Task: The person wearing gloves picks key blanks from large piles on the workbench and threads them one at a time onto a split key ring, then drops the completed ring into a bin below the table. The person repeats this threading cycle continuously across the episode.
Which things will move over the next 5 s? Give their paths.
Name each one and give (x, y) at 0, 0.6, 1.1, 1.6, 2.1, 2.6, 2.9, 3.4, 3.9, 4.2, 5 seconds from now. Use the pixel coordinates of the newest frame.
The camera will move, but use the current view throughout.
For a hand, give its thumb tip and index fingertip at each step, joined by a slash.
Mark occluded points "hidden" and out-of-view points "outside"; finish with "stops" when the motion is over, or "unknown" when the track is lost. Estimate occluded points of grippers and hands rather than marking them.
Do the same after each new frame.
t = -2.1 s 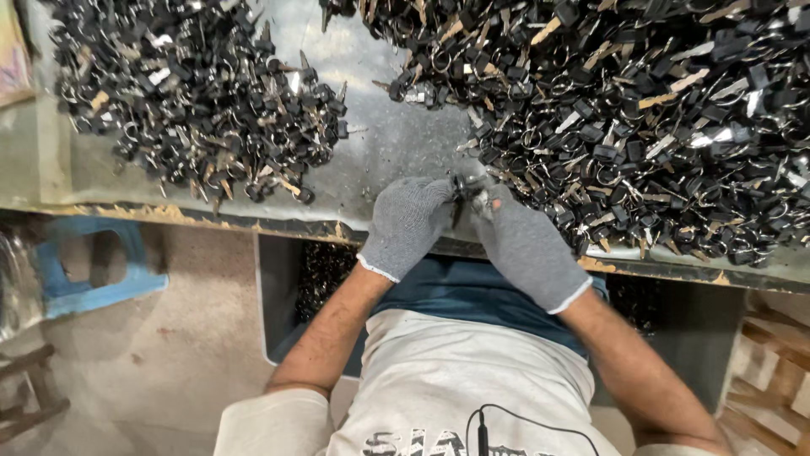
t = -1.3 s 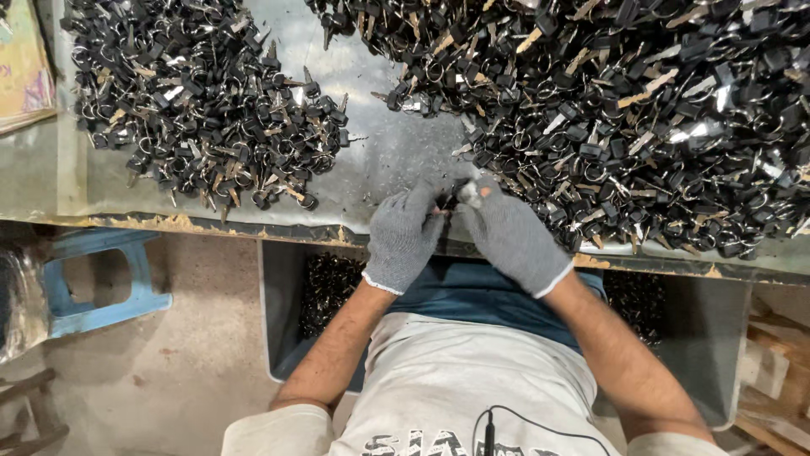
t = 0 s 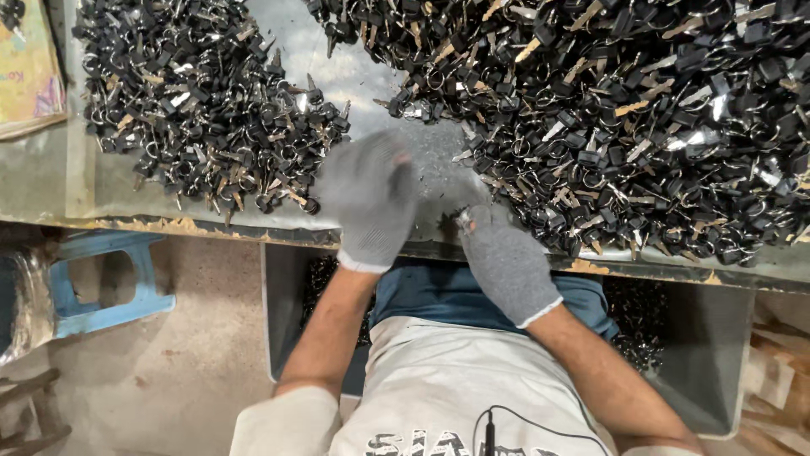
small metal hand tool: (464, 219) (484, 219) (482, 210) (494, 225) (480, 213) (476, 210) (475, 217) (471, 230) (475, 218) (471, 224) (471, 204)
black-headed keys on a ring: (475, 153) (475, 153) (475, 153) (475, 153) (475, 153) (475, 153) (475, 153) (475, 153) (475, 153) (475, 153) (461, 200)
left hand: (402, 159)/(404, 155) (460, 216)/(447, 189) (460, 233)/(455, 212) (467, 214)/(459, 190) (461, 218)/(456, 204) (456, 218)/(455, 194) (451, 220)/(462, 198) (453, 229)/(448, 223) (449, 227)/(450, 212) (448, 158)/(445, 146) (450, 218)/(448, 202)
right hand: (468, 230)/(480, 221) (480, 234)/(488, 209) (481, 227)/(492, 210) (491, 241)/(504, 225) (487, 228)/(497, 213) (479, 227)/(491, 209) (473, 234)/(483, 220) (483, 240)/(494, 231) (473, 235)/(486, 221) (469, 241)/(486, 203) (475, 222)/(486, 202)

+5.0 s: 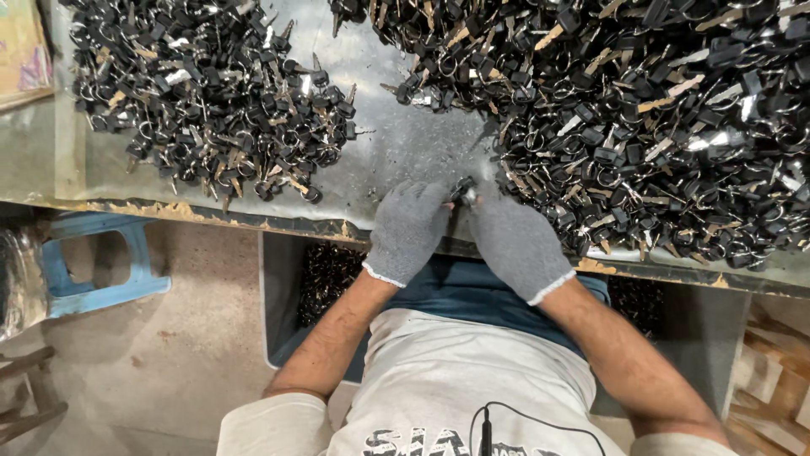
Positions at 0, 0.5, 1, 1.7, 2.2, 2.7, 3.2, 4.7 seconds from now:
small metal hand tool: (470, 195) (459, 227) (472, 198) (481, 196) (482, 206) (483, 215) (477, 203) hidden
black-headed keys on a ring: (411, 95) (411, 95) (411, 95) (411, 95) (411, 95) (411, 95) (411, 95) (469, 165)
left hand: (447, 208)/(445, 192) (443, 185)/(441, 151) (449, 205)/(450, 184) (449, 202)/(453, 175) (445, 206)/(456, 181) (451, 213)/(447, 205) (453, 214)/(449, 207) (453, 193)/(459, 176)
right hand: (473, 214)/(486, 193) (458, 243)/(472, 211) (474, 216)/(487, 199) (475, 220)/(487, 184) (473, 213)/(487, 201) (488, 234)/(497, 221) (486, 218)/(497, 194) (475, 209)/(493, 149)

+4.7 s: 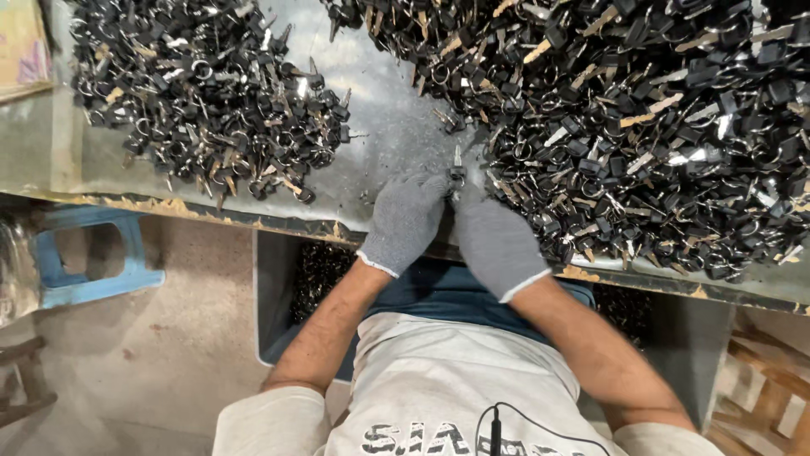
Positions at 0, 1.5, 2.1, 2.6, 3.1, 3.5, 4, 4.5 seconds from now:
small metal hand tool: hidden (458, 218) hidden hidden (461, 203) (455, 200) (448, 221) (465, 215)
black-headed keys on a ring: (456, 175) (458, 204) (461, 194) (445, 190) (447, 194) (441, 195) (448, 206) hidden
left hand: (439, 201)/(444, 186) (439, 222)/(439, 216) (445, 194)/(447, 162) (428, 211)/(432, 187) (425, 215)/(429, 182) (429, 215)/(435, 191) (436, 227)/(429, 223) (373, 167)/(369, 177)
right hand: (460, 217)/(478, 161) (468, 236)/(481, 221) (460, 239)/(468, 228) (460, 221)/(468, 210) (457, 218)/(469, 199) (449, 217)/(464, 194) (453, 235)/(462, 229) (463, 231)/(477, 207)

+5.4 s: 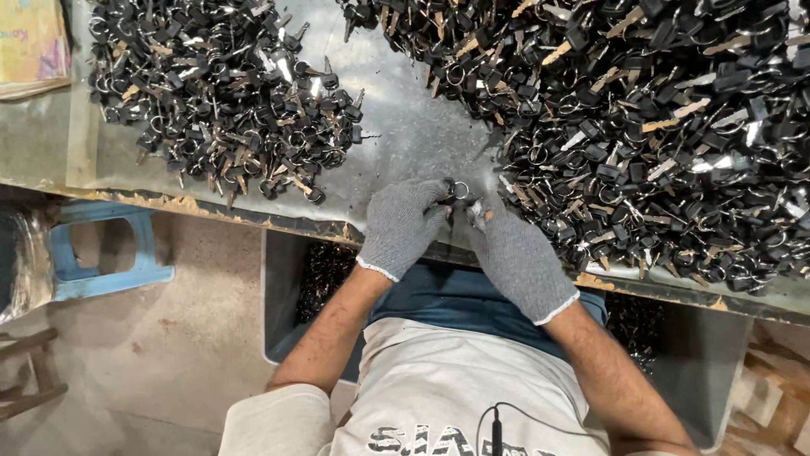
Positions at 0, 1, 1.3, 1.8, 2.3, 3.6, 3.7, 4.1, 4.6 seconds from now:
small metal hand tool: (476, 210) (467, 211) (467, 208) (467, 203) (464, 227) (465, 207) (465, 206) (457, 223) (446, 244)
black-headed keys on a ring: (454, 193) (460, 192) (461, 189) (458, 193) (468, 209) hidden hidden hidden hidden
left hand: (446, 210)/(444, 195) (441, 216)/(448, 195) (445, 213)/(444, 188) (443, 218)/(441, 193) (450, 228)/(447, 223) (448, 210)/(450, 199) (447, 213)/(447, 196) (446, 213)/(451, 196) (455, 192)/(477, 167)
right hand: (468, 228)/(477, 207) (464, 230)/(477, 217) (470, 229)/(479, 219) (459, 224)/(475, 210) (465, 243)/(483, 231) (472, 220)/(480, 210) (472, 224)/(482, 212) (477, 222)/(487, 219) (451, 262)/(464, 242)

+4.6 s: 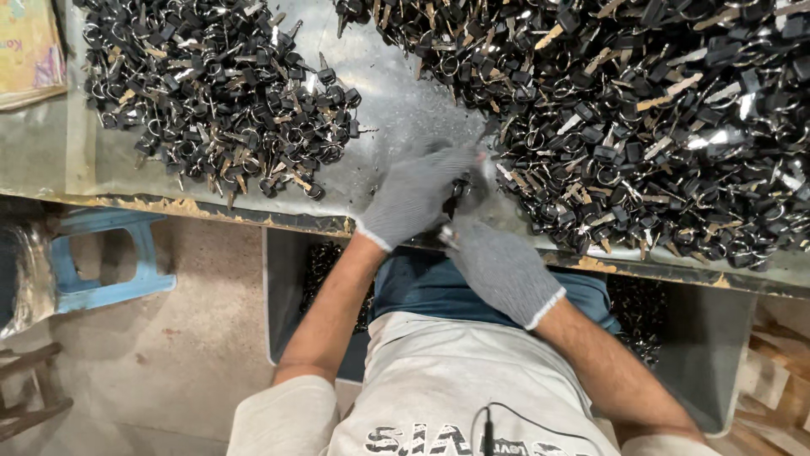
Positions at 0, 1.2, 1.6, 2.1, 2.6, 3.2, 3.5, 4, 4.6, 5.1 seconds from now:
small metal hand tool: (447, 233) (471, 198) (480, 196) (474, 193) (479, 208) (468, 183) (467, 182) (466, 179) (474, 203) (471, 191)
black-headed keys on a ring: hidden (412, 46) (468, 175) (462, 175) (463, 183) (455, 177) (456, 176) (456, 175) (464, 184) (465, 182)
left hand: (454, 177)/(475, 151) (418, 47)/(416, 28) (450, 193)/(451, 174) (448, 197)/(449, 182) (453, 199)/(457, 196) (444, 190)/(449, 167) (448, 192)/(454, 176) (444, 195)/(450, 173) stops
right hand: (453, 251)/(465, 230) (468, 218)/(481, 198) (478, 216)/(491, 183) (473, 211)/(486, 191) (479, 226)/(485, 211) (468, 204)/(484, 185) (477, 201)/(484, 190) (469, 200)/(478, 186) (481, 214)/(489, 201) (468, 208)/(476, 197)

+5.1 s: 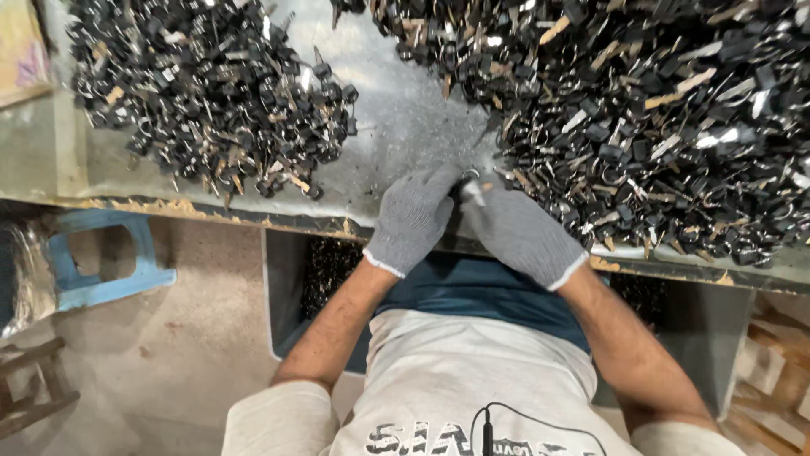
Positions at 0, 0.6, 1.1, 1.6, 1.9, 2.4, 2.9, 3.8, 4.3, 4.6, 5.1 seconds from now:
small metal hand tool: (472, 190) (466, 208) (464, 205) (466, 215) (471, 216) (478, 198) (484, 218) (488, 199) (491, 190) (462, 198) (474, 199)
black-headed keys on a ring: hidden hidden hidden hidden (436, 130) (459, 178) (472, 198) (465, 198) (451, 184) stops
left hand: (445, 199)/(455, 173) (447, 213)/(457, 187) (445, 208)/(458, 188) (415, 61)/(411, 52) (445, 168)/(447, 143) (450, 206)/(446, 184) (454, 207)/(454, 199) (450, 208)/(456, 184) (444, 206)/(443, 189) stops
right hand: (469, 208)/(477, 196) (479, 222)/(486, 206) (465, 226)/(478, 191) (459, 231)/(468, 224) (467, 229)/(480, 212) (475, 217)/(489, 201) (478, 229)/(490, 208) (482, 214)/(488, 207) (484, 216)/(490, 205) (467, 210)/(477, 175) (471, 220)/(476, 208)

